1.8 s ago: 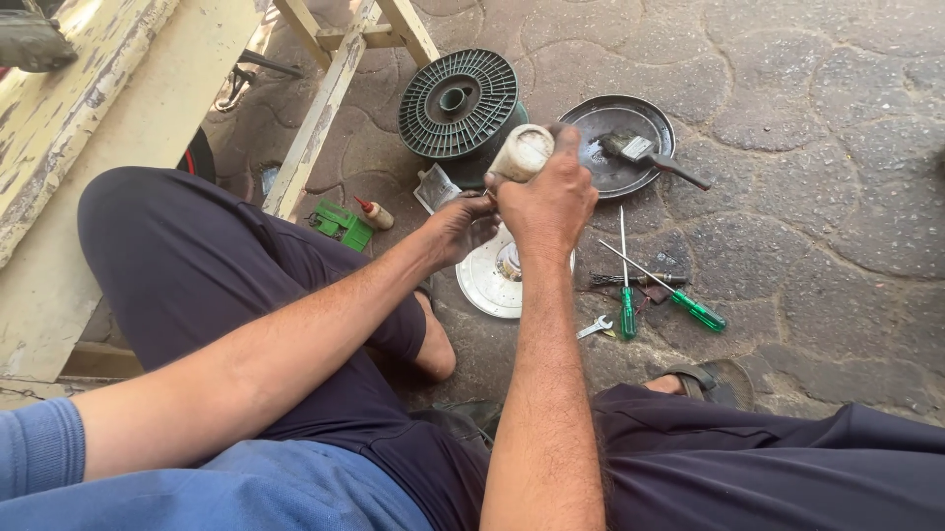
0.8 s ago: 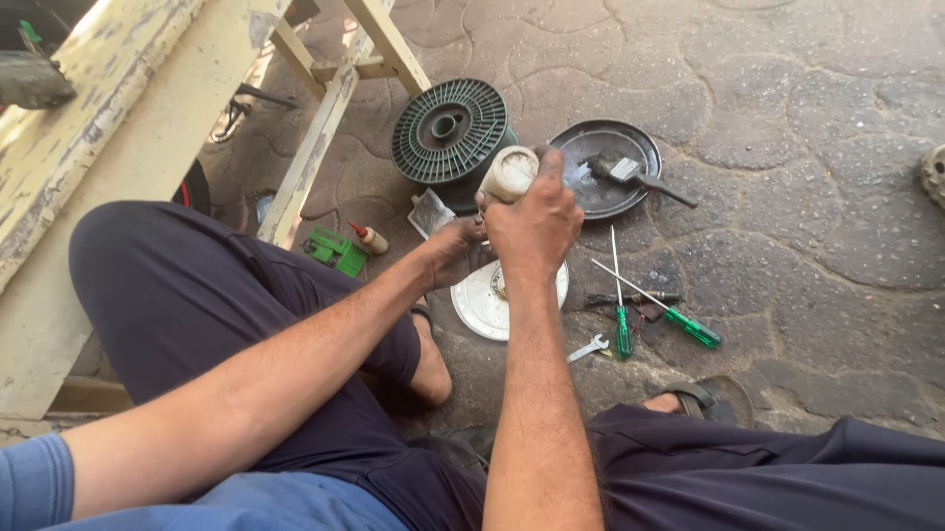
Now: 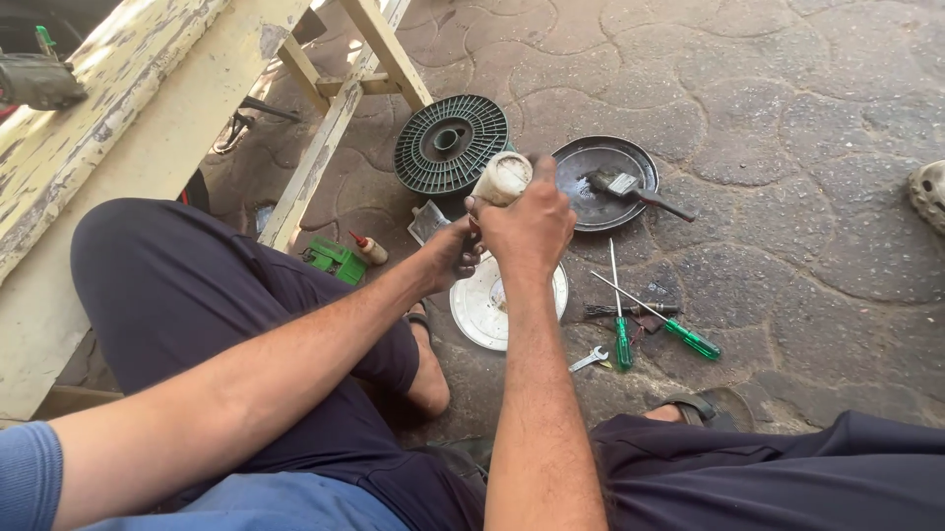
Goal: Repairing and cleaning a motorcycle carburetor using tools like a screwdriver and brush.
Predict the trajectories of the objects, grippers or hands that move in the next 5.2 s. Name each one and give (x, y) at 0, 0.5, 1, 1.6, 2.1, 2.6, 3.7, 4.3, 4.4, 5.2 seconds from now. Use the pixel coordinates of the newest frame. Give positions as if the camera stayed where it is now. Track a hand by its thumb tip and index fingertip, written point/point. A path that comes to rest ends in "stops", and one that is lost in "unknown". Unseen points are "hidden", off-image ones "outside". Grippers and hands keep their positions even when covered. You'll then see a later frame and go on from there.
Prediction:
white squeeze bottle with red nozzle: (501, 181) (490, 184) (502, 178) (495, 178) (509, 188) (499, 189) (488, 192) (488, 195) (485, 197) (510, 175)
left hand: (482, 220)/(480, 234) (472, 219)/(476, 228) (477, 215)/(480, 224) (474, 220)/(477, 227) (470, 230)/(474, 235) (467, 228)/(474, 237) (475, 234)/(480, 231) (475, 244)/(478, 243) (475, 243)/(476, 246) (477, 227)/(485, 224)
right hand: (468, 204)/(525, 166) (462, 205)/(514, 157) (472, 198)/(528, 154) (464, 201)/(518, 154) (478, 204)/(538, 167) (470, 210)/(522, 170) (462, 214)/(516, 167) (462, 220)/(508, 172) (459, 218)/(507, 174) (490, 200)/(545, 162)

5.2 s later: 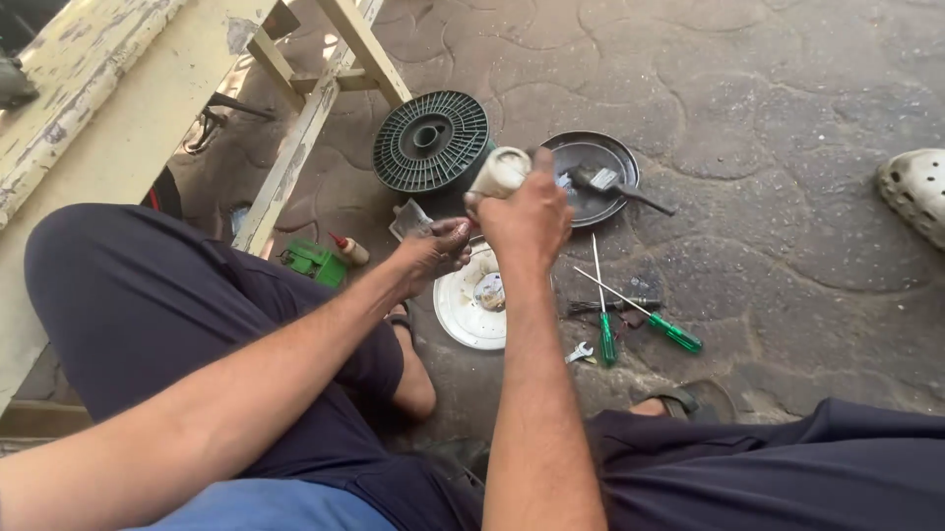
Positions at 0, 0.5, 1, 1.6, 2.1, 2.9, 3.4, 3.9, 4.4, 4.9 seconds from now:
white squeeze bottle with red nozzle: (498, 177) (471, 178) (505, 176) (478, 186) (488, 186) (495, 186) (488, 189) (498, 185) (536, 175) (627, 280)
small black carburetor spacer flange: (456, 245) hidden hidden (446, 248) (456, 244) (462, 230) (446, 233) (463, 236) (441, 217) (459, 261)
left hand: (467, 230)/(475, 226) (472, 241)/(480, 224) (487, 238)/(493, 242) (459, 228)/(466, 225) (466, 224)/(467, 223) (486, 248)/(472, 201) (473, 241)/(473, 222) (473, 243)/(479, 222) (454, 206)/(453, 221) (466, 250)/(464, 247)
right hand: (478, 203)/(532, 162) (481, 198)/(531, 143) (486, 203)/(527, 155) (473, 205)/(525, 158) (469, 207)/(515, 161) (482, 208)/(524, 164) (483, 204)/(532, 162) (485, 205)/(530, 160) (522, 168)/(573, 161) (598, 265)/(611, 253)

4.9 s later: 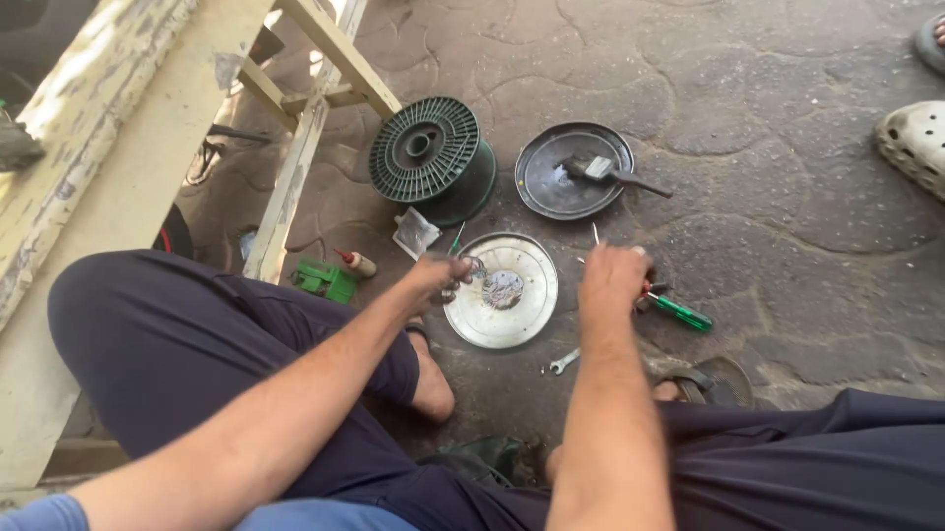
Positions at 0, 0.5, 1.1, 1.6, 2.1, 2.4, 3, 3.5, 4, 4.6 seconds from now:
white squeeze bottle with red nozzle: (635, 280) (664, 317) stops
metal carburetor with green connector: (16, 145) (16, 145) (16, 145) (138, 189) (251, 91) outside (363, 14) (354, 54) (353, 63) (349, 64)
small black carburetor spacer flange: (468, 270) (482, 247) (510, 251) (530, 254) (495, 191) (500, 156) (440, 119) (426, 113) (429, 125) (433, 118)
left hand: (475, 259)/(473, 256) (485, 241)/(483, 251) (272, 113)/(271, 108) (149, 227)/(118, 204) unknown
right hand: (605, 267)/(617, 254) (491, 246)/(488, 228) (507, 236)/(514, 228) (513, 261)/(526, 240) (477, 202)/(490, 176) (481, 165)/(492, 139) (450, 126)/(449, 92) (440, 124)/(443, 84) (423, 128)/(440, 122) (466, 113)/(440, 103)

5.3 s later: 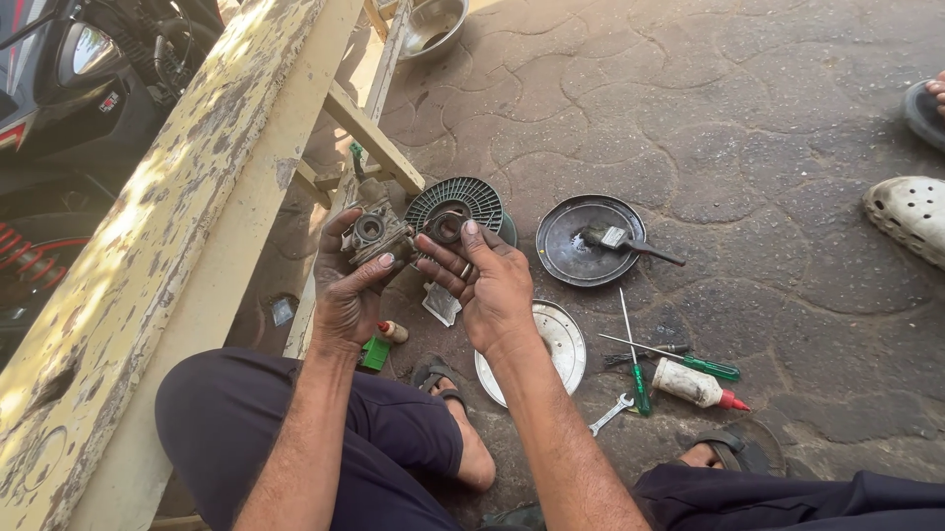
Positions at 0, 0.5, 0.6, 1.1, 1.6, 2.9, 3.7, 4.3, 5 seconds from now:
metal carburetor with green connector: (378, 233) (380, 235) (380, 237) (388, 239) (386, 238) (396, 257) (410, 265) stops
small black carburetor spacer flange: (447, 224) (418, 259) (410, 263) (420, 253) (420, 249) (429, 241) (409, 249) (407, 252) (396, 248)
left hand: (388, 261)/(356, 212) (391, 257)/(359, 216) (388, 259)/(361, 217) (395, 257)/(373, 217) (400, 256)/(373, 216) (394, 269)/(400, 222) (400, 285)/(408, 232) (372, 245)/(412, 231) (361, 241)/(399, 226)
right hand: (473, 223)/(448, 226) (415, 255)/(410, 247) (393, 271)/(402, 249) (408, 278)/(456, 200) (422, 261)/(442, 213) (448, 236)/(452, 233) (415, 264)/(425, 178) (408, 269)/(418, 187) (408, 266)/(409, 229)

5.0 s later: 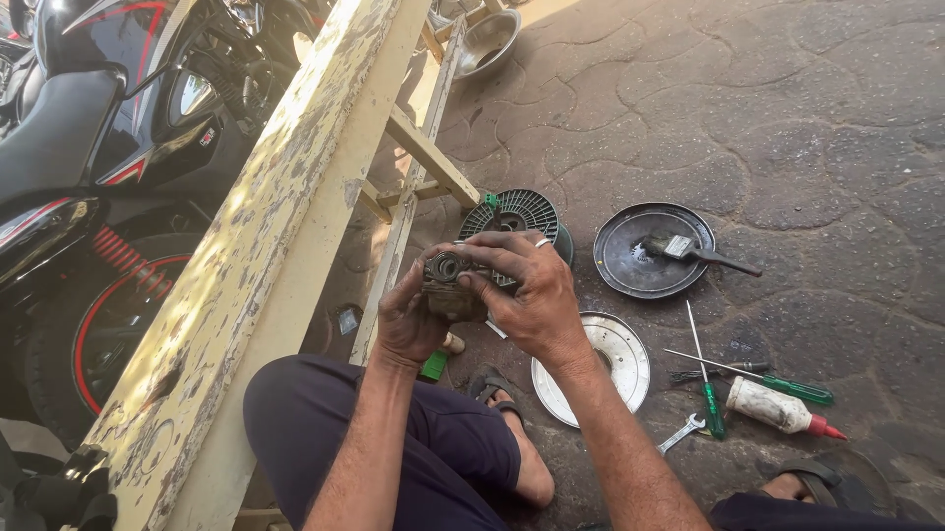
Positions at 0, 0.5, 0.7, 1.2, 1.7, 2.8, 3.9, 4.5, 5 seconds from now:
metal carburetor with green connector: (456, 286) (470, 290) (469, 276) (469, 271) (467, 275) (479, 285) (445, 277) (413, 288) (476, 265)
small black carburetor spacer flange: (447, 268) (463, 274) (462, 270) (461, 266) (459, 268) (472, 274) (448, 302) (424, 313) hidden
left hand: (414, 262)/(450, 247) (430, 269)/(460, 253) (433, 279)/(452, 250) (433, 274)/(450, 239) (429, 271)/(456, 237) (446, 275)/(471, 244) (425, 319)/(426, 253) (400, 343)/(396, 255) (433, 268)/(456, 246)
right hand: (459, 286)/(460, 249) (478, 279)/(480, 260) (486, 268)/(479, 256) (493, 259)/(498, 234) (491, 261)/(503, 235) (504, 265)/(519, 249) (474, 282)/(475, 239) (451, 287)/(440, 239) (469, 262)/(493, 223)

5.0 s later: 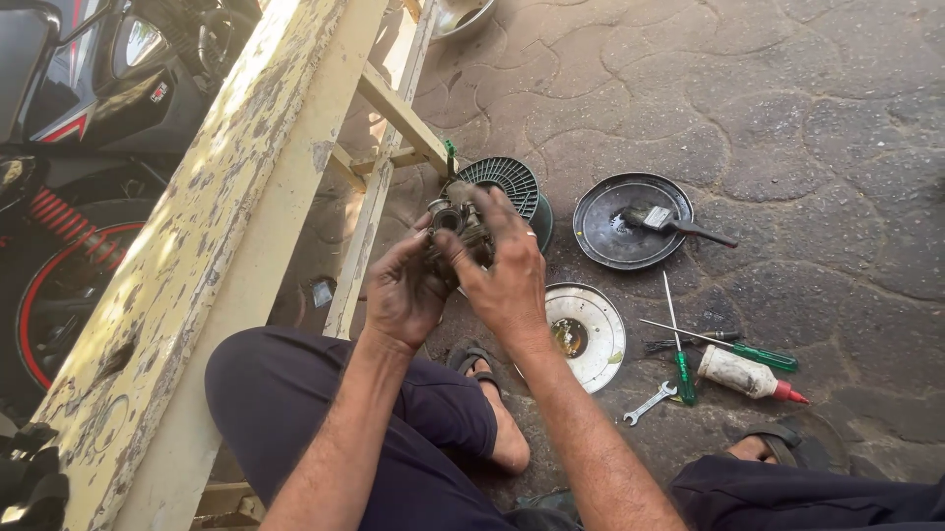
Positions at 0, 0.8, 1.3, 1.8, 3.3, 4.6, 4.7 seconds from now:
metal carburetor with green connector: (458, 233) (472, 237) (464, 230) (456, 223) (429, 248) stops
green-handled screwdriver: (679, 351) (679, 351) (679, 351) (679, 351) (675, 342) (587, 267) (528, 285)
left hand: (413, 236)/(438, 213) (437, 237)/(453, 218) (432, 240)/(446, 211) (432, 254)/(433, 208) (380, 221)/(437, 226) (410, 225)/(442, 228) (409, 228)/(437, 228)
right hand: (451, 229)/(477, 189) (502, 212)/(488, 227) (494, 216)/(487, 205) (474, 218)/(483, 187) (669, 348)/(679, 346) (602, 298)/(602, 278) (546, 310)/(551, 288)

